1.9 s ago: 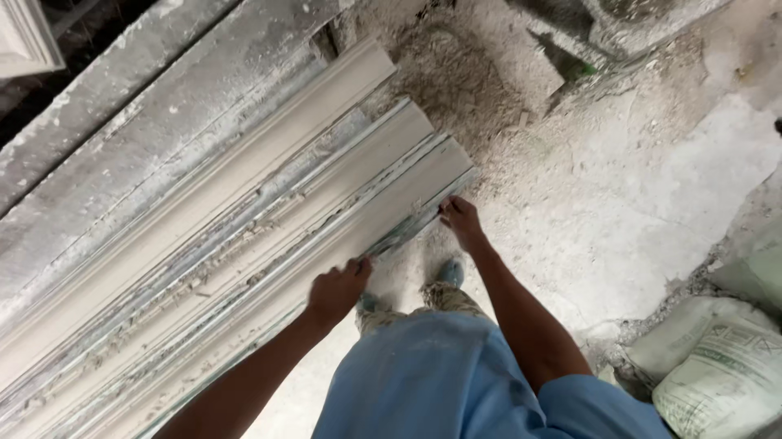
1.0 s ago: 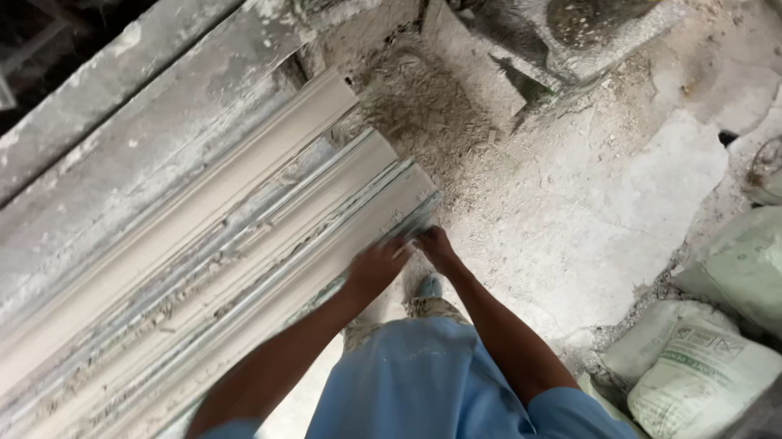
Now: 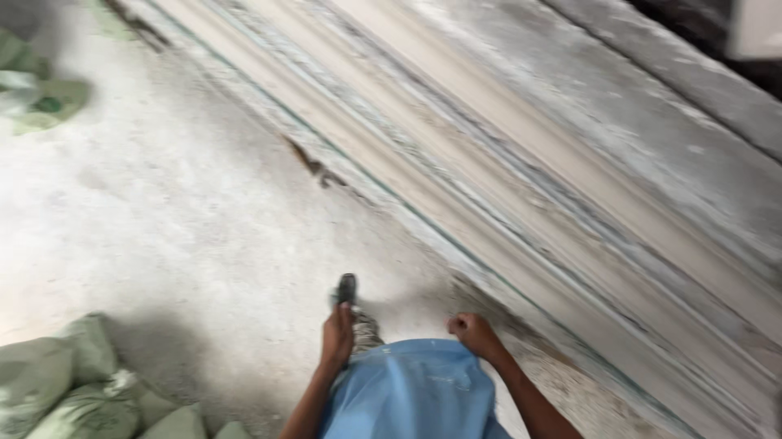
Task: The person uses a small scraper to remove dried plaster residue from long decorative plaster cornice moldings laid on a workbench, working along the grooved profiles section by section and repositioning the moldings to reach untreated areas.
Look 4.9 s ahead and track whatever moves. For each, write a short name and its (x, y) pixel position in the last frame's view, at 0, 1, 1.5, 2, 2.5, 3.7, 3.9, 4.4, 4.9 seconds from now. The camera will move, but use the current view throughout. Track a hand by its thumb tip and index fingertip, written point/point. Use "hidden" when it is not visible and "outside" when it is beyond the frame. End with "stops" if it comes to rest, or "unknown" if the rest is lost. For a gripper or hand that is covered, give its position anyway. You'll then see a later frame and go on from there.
small metal scraper: hidden (165, 85) outside outside (192, 2) outside (265, 58) (219, 37) (248, 57)
left hand: (348, 301)/(351, 309) (153, 83)/(168, 100) outside outside outside outside (248, 47)/(260, 51) (186, 18)/(211, 24) (218, 30)/(245, 39)
right hand: (444, 316)/(448, 329) (170, 92)/(155, 74) outside (236, 76)/(266, 81) (261, 79)/(291, 106) (281, 115)/(323, 149) (279, 106)/(323, 142) (273, 107)/(314, 141) (269, 102)/(312, 133)

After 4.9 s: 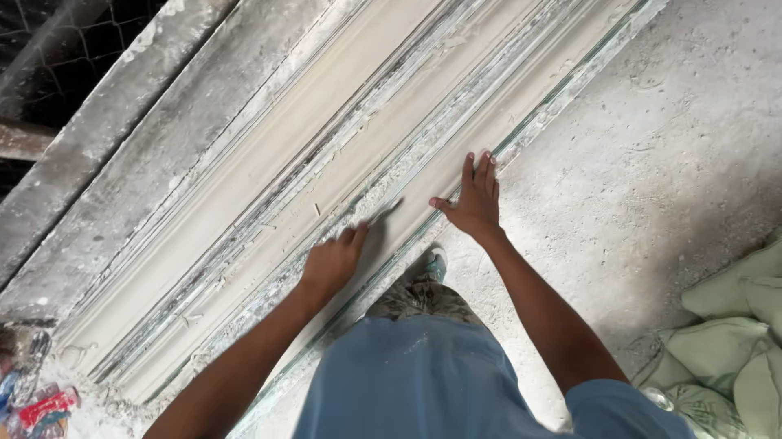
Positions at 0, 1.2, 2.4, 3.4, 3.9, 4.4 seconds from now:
small metal scraper: (382, 215) (400, 201) (475, 108) (508, 63) (457, 146) (472, 130)
left hand: (349, 247)/(361, 218) (371, 235)/(378, 210) (461, 131)/(460, 122) (496, 92)/(496, 68) (431, 178)/(446, 148) (437, 171)/(452, 138)
right hand: (428, 200)/(471, 151) (484, 164)/(499, 138) (541, 85)/(587, 25) (544, 83)/(592, 23) (546, 91)/(591, 34) (543, 93)/(588, 38)

